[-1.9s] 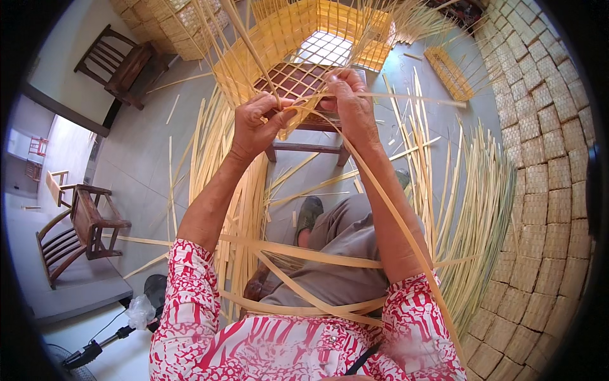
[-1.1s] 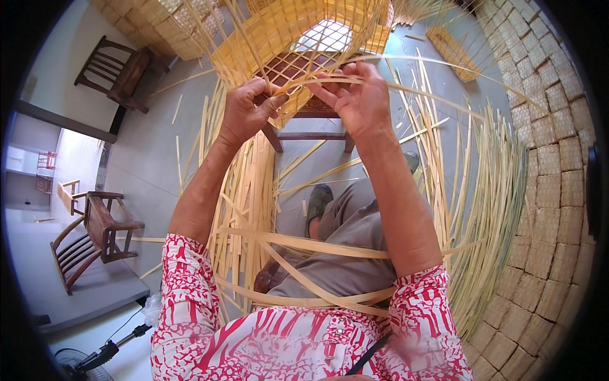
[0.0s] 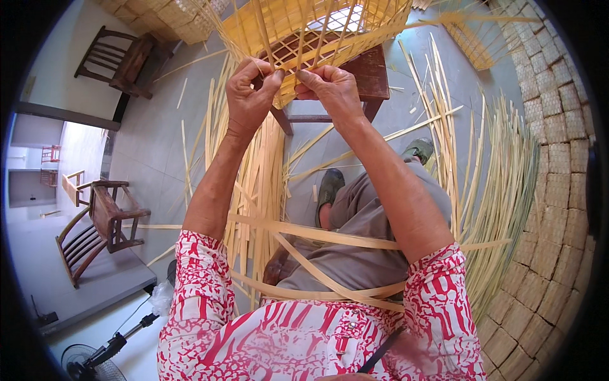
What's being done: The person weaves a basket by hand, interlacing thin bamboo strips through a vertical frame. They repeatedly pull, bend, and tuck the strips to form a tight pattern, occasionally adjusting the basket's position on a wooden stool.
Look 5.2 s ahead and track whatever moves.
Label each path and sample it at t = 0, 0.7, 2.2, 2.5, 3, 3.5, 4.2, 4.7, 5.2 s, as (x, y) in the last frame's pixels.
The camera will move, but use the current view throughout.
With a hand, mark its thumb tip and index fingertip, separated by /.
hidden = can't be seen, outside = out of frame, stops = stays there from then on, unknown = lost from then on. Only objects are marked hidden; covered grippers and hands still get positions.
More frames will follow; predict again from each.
yellow half-woven bamboo basket: (309, 30) (321, 29) (319, 39) (311, 40) (313, 42) (327, 26) (323, 38) (322, 37) (329, 32)
wide bamboo weaving strip: (428, 21) (411, 85) (419, 69) (405, 71) (399, 64) (417, 62) (420, 74) (419, 91) (421, 87)
left hand: (279, 72)/(275, 76) (282, 78)/(281, 79) (281, 82)/(279, 77) (271, 88)/(269, 83) (271, 90)/(273, 75) (280, 60)/(288, 51) (261, 65)/(267, 63) (268, 55)/(270, 52) (270, 56)/(267, 56)
right hand: (299, 69)/(300, 77) (308, 79)/(305, 76) (305, 55)/(305, 50) (298, 81)/(297, 75) (293, 81)/(292, 80) (291, 75)/(288, 72) (301, 77)/(297, 70) stops

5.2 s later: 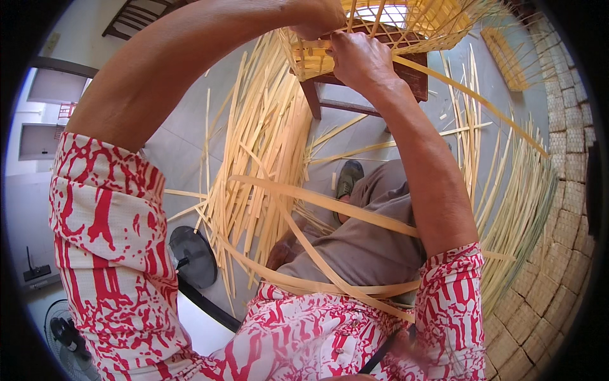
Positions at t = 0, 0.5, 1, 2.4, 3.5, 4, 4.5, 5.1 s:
yellow half-woven bamboo basket: (371, 15) (365, 13) (365, 13) (362, 17) (366, 24) (365, 13) (353, 5) (360, 5)
wide bamboo weaving strip: (459, 87) (452, 70) (456, 87) (450, 80) (445, 66) (453, 66) (445, 58) (453, 66)
left hand: (306, 29)/(304, 29) (307, 17)/(305, 15) (304, 6)/(298, 5) (316, 28)/(314, 28) (311, 28)/(313, 23) (318, 29)/(323, 26) (303, 62)/(316, 43) (318, 30)/(317, 26)
right hand: (335, 53)/(338, 48) (333, 52)/(332, 50) (336, 52)/(338, 51) (336, 52)/(327, 40) (338, 51)/(334, 47) stops

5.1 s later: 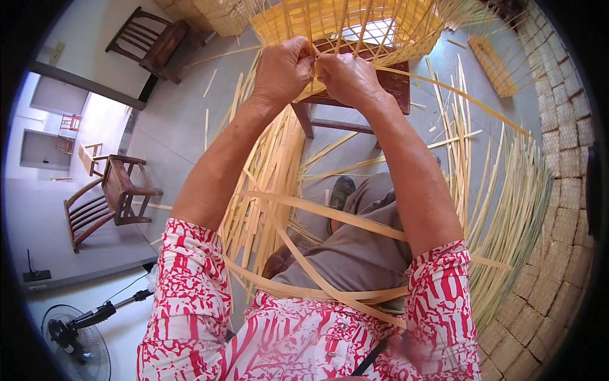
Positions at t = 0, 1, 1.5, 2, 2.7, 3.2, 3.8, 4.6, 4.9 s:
yellow half-woven bamboo basket: (347, 30) (356, 51) (356, 51) (353, 55) (352, 58) (347, 45) (336, 34) (341, 34) (331, 59)
wide bamboo weaving strip: (436, 83) (433, 92) (433, 95) (432, 99) (421, 77) (430, 81) (405, 77) (413, 70) (387, 84)
left hand: (309, 56)/(309, 52) (320, 53)/(315, 49) (323, 62)/(317, 57) (320, 62)/(318, 62) (316, 58)/(309, 57) (295, 64)/(293, 52) (272, 60)/(244, 47) (271, 58)/(268, 53) (250, 78)/(249, 72)
right hand: (325, 72)/(324, 72) (336, 73)/(336, 73) (332, 82)/(328, 71) (334, 75)/(335, 75) (339, 76)/(335, 64) (336, 91)/(327, 70) (413, 67)/(403, 72) (408, 59)/(402, 62) (397, 69)/(391, 72)

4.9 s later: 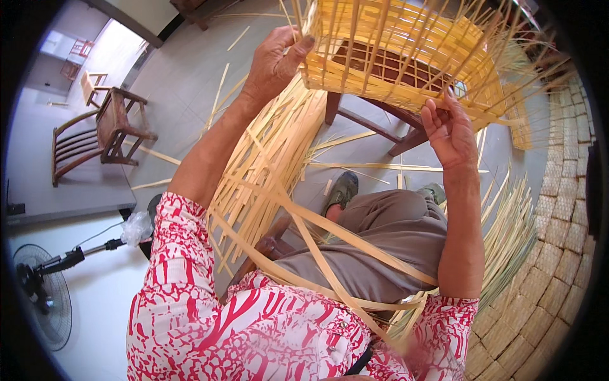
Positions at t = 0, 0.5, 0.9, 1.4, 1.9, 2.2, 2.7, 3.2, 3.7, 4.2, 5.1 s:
yellow half-woven bamboo basket: (400, 59) (400, 59) (396, 63) (405, 60) (403, 63) (409, 61) (420, 62) (425, 52) (432, 48) (429, 46) (403, 48)
wide bamboo weaving strip: (438, 103) (440, 108) (438, 107) (444, 108) (447, 112) (453, 113) (469, 126) (491, 179) (434, 236) (472, 100) (491, 139)
left hand: (314, 44)/(309, 38) (313, 62)/(310, 36) (313, 59)/(309, 36) (316, 54)/(312, 36) (313, 51)/(309, 43) (315, 56)/(307, 31) (376, 92)/(387, 85) (401, 81)/(401, 77) (404, 77)/(403, 73) (398, 75)/(409, 63) (410, 88)/(417, 79)
right hand: (452, 93)/(445, 94) (450, 98)/(442, 97) (449, 99)/(442, 96) (451, 101)/(445, 101) (449, 100)/(444, 98) (455, 102)/(447, 102) (455, 102)/(445, 105) (440, 102)/(438, 92) (435, 84)/(430, 81) (417, 84)/(421, 77) (454, 122)/(462, 113)

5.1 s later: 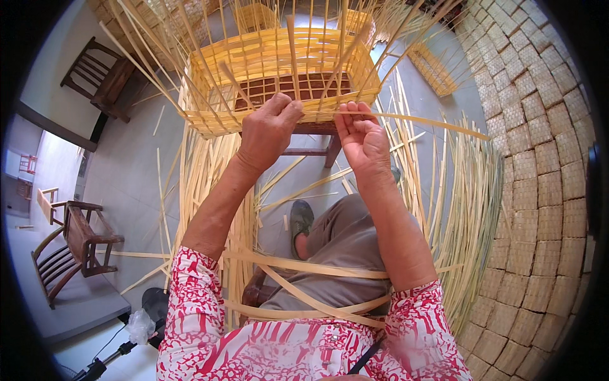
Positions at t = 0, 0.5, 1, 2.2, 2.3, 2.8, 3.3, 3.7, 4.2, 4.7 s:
yellow half-woven bamboo basket: (281, 81) (283, 70) (284, 72) (276, 67) (278, 66) (287, 61) (279, 64) (274, 66) (276, 67) (280, 82)
wide bamboo weaving strip: (395, 116) (397, 230) (396, 75) (405, 109) (406, 148) (395, 217) (396, 207) (415, 131) (378, 80) (394, 142)
thin bamboo weaving strip: hidden hidden hidden hidden hidden hidden (403, 111) (394, 92) (369, 110) hidden
left hand: (299, 115)/(300, 104) (304, 111)/(299, 105) (301, 90)/(301, 86) (320, 93)/(317, 87) (325, 93)/(318, 87) (323, 99)/(316, 92) (327, 101)/(322, 96) (323, 87)/(316, 87) (311, 83)/(317, 76) (275, 91)/(277, 67)
right hand: (355, 119)/(360, 106) (309, 98)/(308, 78) (339, 99)/(336, 95) (383, 96)/(380, 91) (378, 90)/(372, 87) (317, 85)/(323, 70) (374, 83)/(384, 70) (395, 76)/(391, 73) (354, 97)/(394, 69) (339, 118)/(340, 117)

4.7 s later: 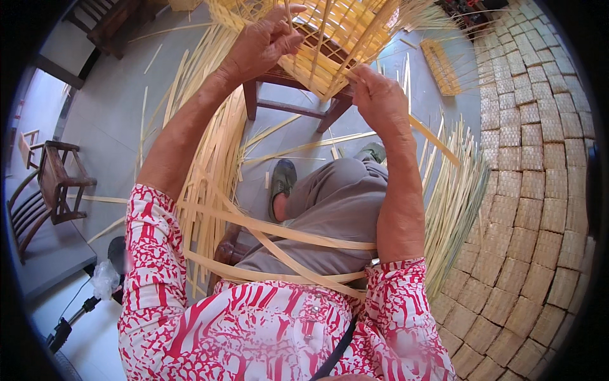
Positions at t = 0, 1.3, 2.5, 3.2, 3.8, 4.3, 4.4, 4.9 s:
yellow half-woven bamboo basket: (304, 29) (312, 20) (341, 95) (333, 34) (323, 16) (317, 18) (314, 17) (321, 16)
wide bamboo weaving strip: (404, 114) (397, 123) (396, 109) (389, 66) (388, 134) (402, 132) (400, 130) (413, 102)
thin bamboo weaving strip: hidden hidden hidden hidden hidden (414, 85) (414, 86) (429, 73)
left hand: (296, 36)/(305, 14) (334, 73)/(337, 68) (328, 112)/(334, 97) (309, 66)/(305, 66) (309, 64)/(306, 62) (314, 66)/(311, 64) stops
right hand: (355, 78)/(355, 78) (355, 86)/(353, 82) (346, 106)/(354, 109) (357, 73)/(359, 70) (349, 51)/(343, 34) (392, 44)/(374, 42) (387, 42)/(371, 40) (423, 49)/(413, 32)

